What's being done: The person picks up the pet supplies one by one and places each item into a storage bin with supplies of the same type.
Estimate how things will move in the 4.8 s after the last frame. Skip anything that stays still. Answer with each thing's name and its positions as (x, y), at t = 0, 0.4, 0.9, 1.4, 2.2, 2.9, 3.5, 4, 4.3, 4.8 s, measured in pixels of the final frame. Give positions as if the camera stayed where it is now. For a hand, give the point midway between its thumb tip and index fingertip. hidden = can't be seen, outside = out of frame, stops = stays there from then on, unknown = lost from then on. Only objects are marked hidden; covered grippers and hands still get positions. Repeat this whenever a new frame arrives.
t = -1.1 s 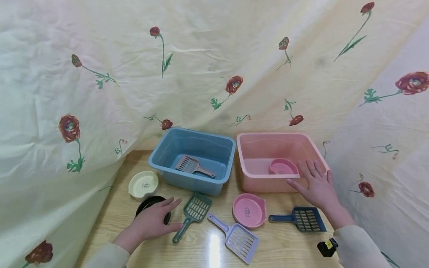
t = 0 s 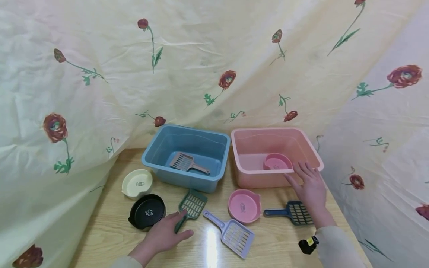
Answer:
dark green litter scoop: (191, 207) (191, 207) (191, 207) (191, 207) (191, 207) (191, 208) (192, 213) (196, 216) stops
left hand: (196, 221) (195, 219) (194, 213) (193, 213) (191, 221) (190, 222) (184, 226) (187, 224) (189, 219) (190, 218)

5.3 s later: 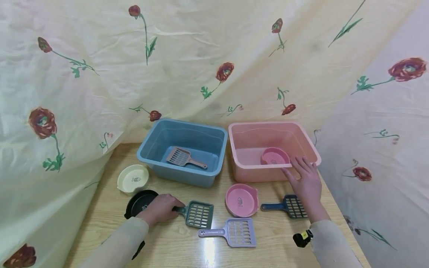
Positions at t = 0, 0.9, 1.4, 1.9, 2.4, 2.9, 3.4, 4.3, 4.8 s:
dark green litter scoop: (195, 214) (196, 193) (201, 156) (185, 122) (180, 123) (182, 133) (190, 163) stops
left hand: (188, 210) (186, 187) (191, 156) (182, 136) (180, 137) (178, 142) (173, 141) (171, 155) (193, 182)

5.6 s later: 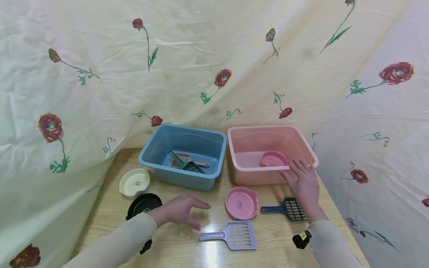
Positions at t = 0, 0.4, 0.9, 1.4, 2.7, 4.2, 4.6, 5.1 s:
lavender litter scoop: (234, 235) (234, 235) (234, 235) (233, 236) (230, 241) (230, 224) (229, 193) (211, 144)
left hand: (213, 218) (218, 223) (222, 234) (223, 236) (220, 233) (217, 213) (215, 190) (202, 156)

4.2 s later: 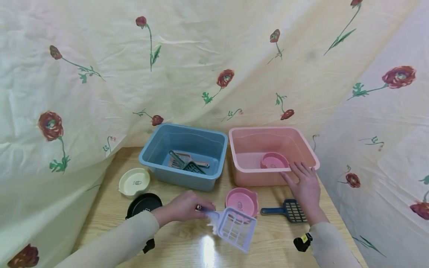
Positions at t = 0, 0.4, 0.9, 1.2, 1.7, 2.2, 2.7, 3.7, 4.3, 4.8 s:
lavender litter scoop: (231, 225) (230, 195) (212, 144) (205, 134) (206, 139) (202, 164) stops
left hand: (218, 214) (216, 191) (203, 156) (199, 148) (200, 153) (198, 155) (188, 149) (162, 157) unknown

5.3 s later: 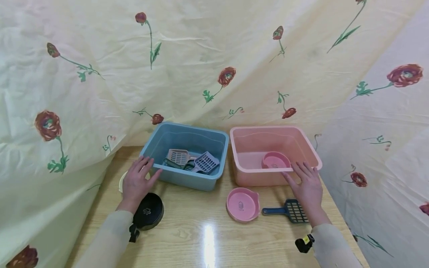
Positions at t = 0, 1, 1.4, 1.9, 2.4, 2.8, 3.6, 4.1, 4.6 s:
right hand: (294, 167) (294, 169) (294, 169) (295, 169) (294, 170) (295, 170) (281, 193) (277, 203) (280, 213)

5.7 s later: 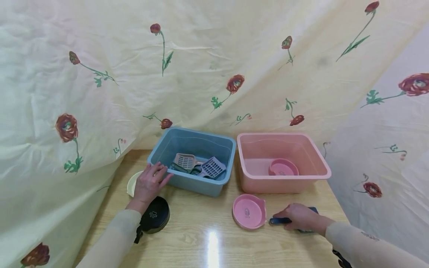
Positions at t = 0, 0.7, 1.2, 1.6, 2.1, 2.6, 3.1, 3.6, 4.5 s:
dark blue litter scoop: (301, 221) (297, 222) (284, 222) (256, 211) (233, 194) (217, 163) (208, 155) (212, 158) (213, 164)
right hand: (287, 224) (284, 233) (274, 228) (252, 217) (231, 201) (216, 156) (205, 137) (207, 143) (231, 151)

